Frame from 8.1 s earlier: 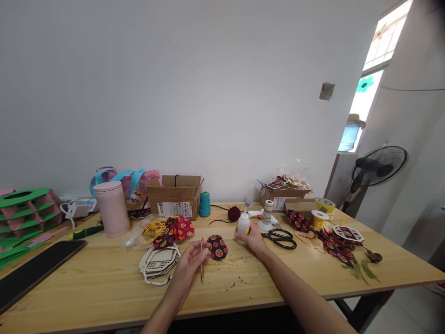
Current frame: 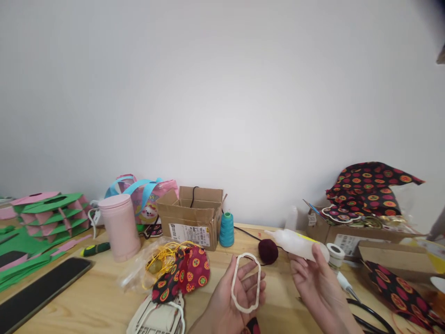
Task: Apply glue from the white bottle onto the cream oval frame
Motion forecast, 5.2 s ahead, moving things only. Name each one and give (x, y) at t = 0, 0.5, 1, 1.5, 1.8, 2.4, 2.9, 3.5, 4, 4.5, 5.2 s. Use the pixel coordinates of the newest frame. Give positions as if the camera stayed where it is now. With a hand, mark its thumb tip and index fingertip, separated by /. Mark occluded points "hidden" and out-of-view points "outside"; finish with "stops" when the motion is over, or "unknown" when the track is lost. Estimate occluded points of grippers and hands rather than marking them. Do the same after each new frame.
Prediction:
white glue bottle with yellow label: (300, 246) (301, 254) (300, 250) (308, 252) (308, 250) (295, 244) (307, 255) (306, 255) (305, 260) stops
cream oval frame: (246, 283) (259, 289) (257, 292) (260, 293) (259, 296) (255, 288) (265, 299) stops
left hand: (240, 255)/(256, 262) (245, 262)/(259, 260) (247, 264)/(261, 264) (247, 265)/(261, 264) (246, 266)/(261, 268) (246, 262)/(252, 259) (251, 269)/(262, 266) (252, 270)/(263, 267) stops
right hand: (312, 243)/(312, 244) (290, 254)/(297, 258) (291, 248)/(292, 244) (291, 252)/(296, 239) (292, 250)/(297, 239) (288, 237)/(286, 234) (289, 254)/(298, 243) (289, 255)/(295, 241) (282, 261)/(289, 248) stops

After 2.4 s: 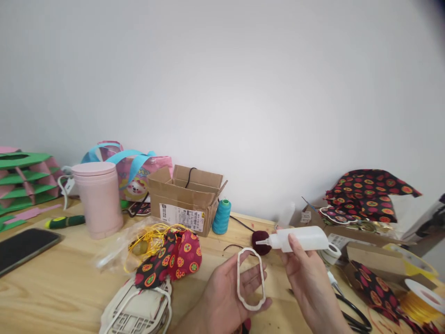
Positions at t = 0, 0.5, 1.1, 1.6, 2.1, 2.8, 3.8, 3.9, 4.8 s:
white glue bottle with yellow label: (299, 239) (312, 252) (309, 252) (307, 257) (305, 257) (305, 257) (299, 259) (297, 259) (302, 255)
cream oval frame: (251, 279) (260, 291) (261, 294) (261, 294) (262, 296) (262, 295) (262, 295) (263, 294) (263, 291)
left hand: (243, 252)/(248, 250) (248, 261)/(258, 258) (249, 262)/(260, 259) (250, 263)/(261, 259) (251, 264)/(263, 260) (252, 264)/(264, 261) (252, 263)/(264, 261) (251, 263)/(264, 261) (254, 260)/(262, 258)
right hand: (293, 232)/(290, 229) (293, 249)/(300, 238) (293, 250)/(298, 237) (285, 256)/(291, 243) (283, 257)/(288, 245) (284, 255)/(290, 242) (283, 256)/(291, 235) (283, 257)/(291, 236) (287, 253)/(293, 244)

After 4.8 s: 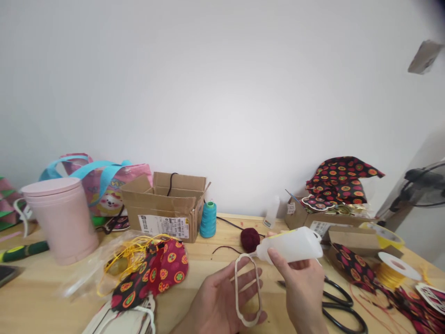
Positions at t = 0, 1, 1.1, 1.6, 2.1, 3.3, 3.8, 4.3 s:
cream oval frame: (248, 289) (246, 286) (246, 287) (246, 286) (245, 284) (242, 281) stops
left hand: (238, 260)/(248, 256) (235, 259)/(245, 253) (235, 258)/(246, 253) (236, 259)/(246, 254) (235, 258)/(245, 253) stops

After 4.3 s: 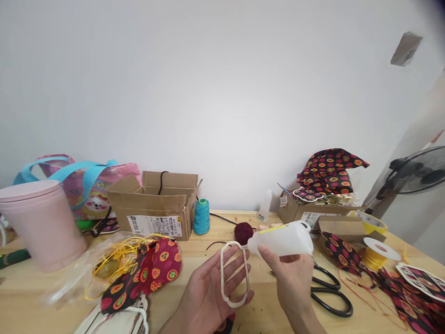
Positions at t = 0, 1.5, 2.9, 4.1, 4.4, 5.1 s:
white glue bottle with yellow label: (281, 240) (279, 248) (274, 253) (279, 248) (275, 255) (273, 257)
cream oval frame: (235, 274) (240, 282) (237, 286) stops
left hand: (224, 252)/(236, 246) (227, 255)/(242, 254) (226, 256)/(244, 257) (227, 253)/(241, 253) (227, 254)/(243, 259) (227, 255)/(246, 258)
right hand: (261, 244)/(267, 228) (255, 252)/(263, 235) (253, 255)/(262, 232) (257, 252)/(267, 232) (252, 261)/(261, 240) (250, 264)/(259, 239)

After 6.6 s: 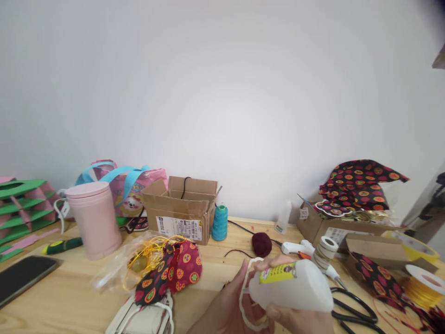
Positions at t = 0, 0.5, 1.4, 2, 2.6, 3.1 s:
white glue bottle with yellow label: (290, 287) (322, 259) (327, 274) (330, 276) (324, 283) (322, 286)
left hand: (249, 261)/(275, 274) (245, 258)/(260, 261) (250, 260)/(265, 266) stops
right hand: (274, 302)/(278, 263) (302, 262)/(304, 239) (301, 277)/(308, 255) (305, 280)/(310, 256) (304, 295)/(304, 262) (304, 302)/(301, 265)

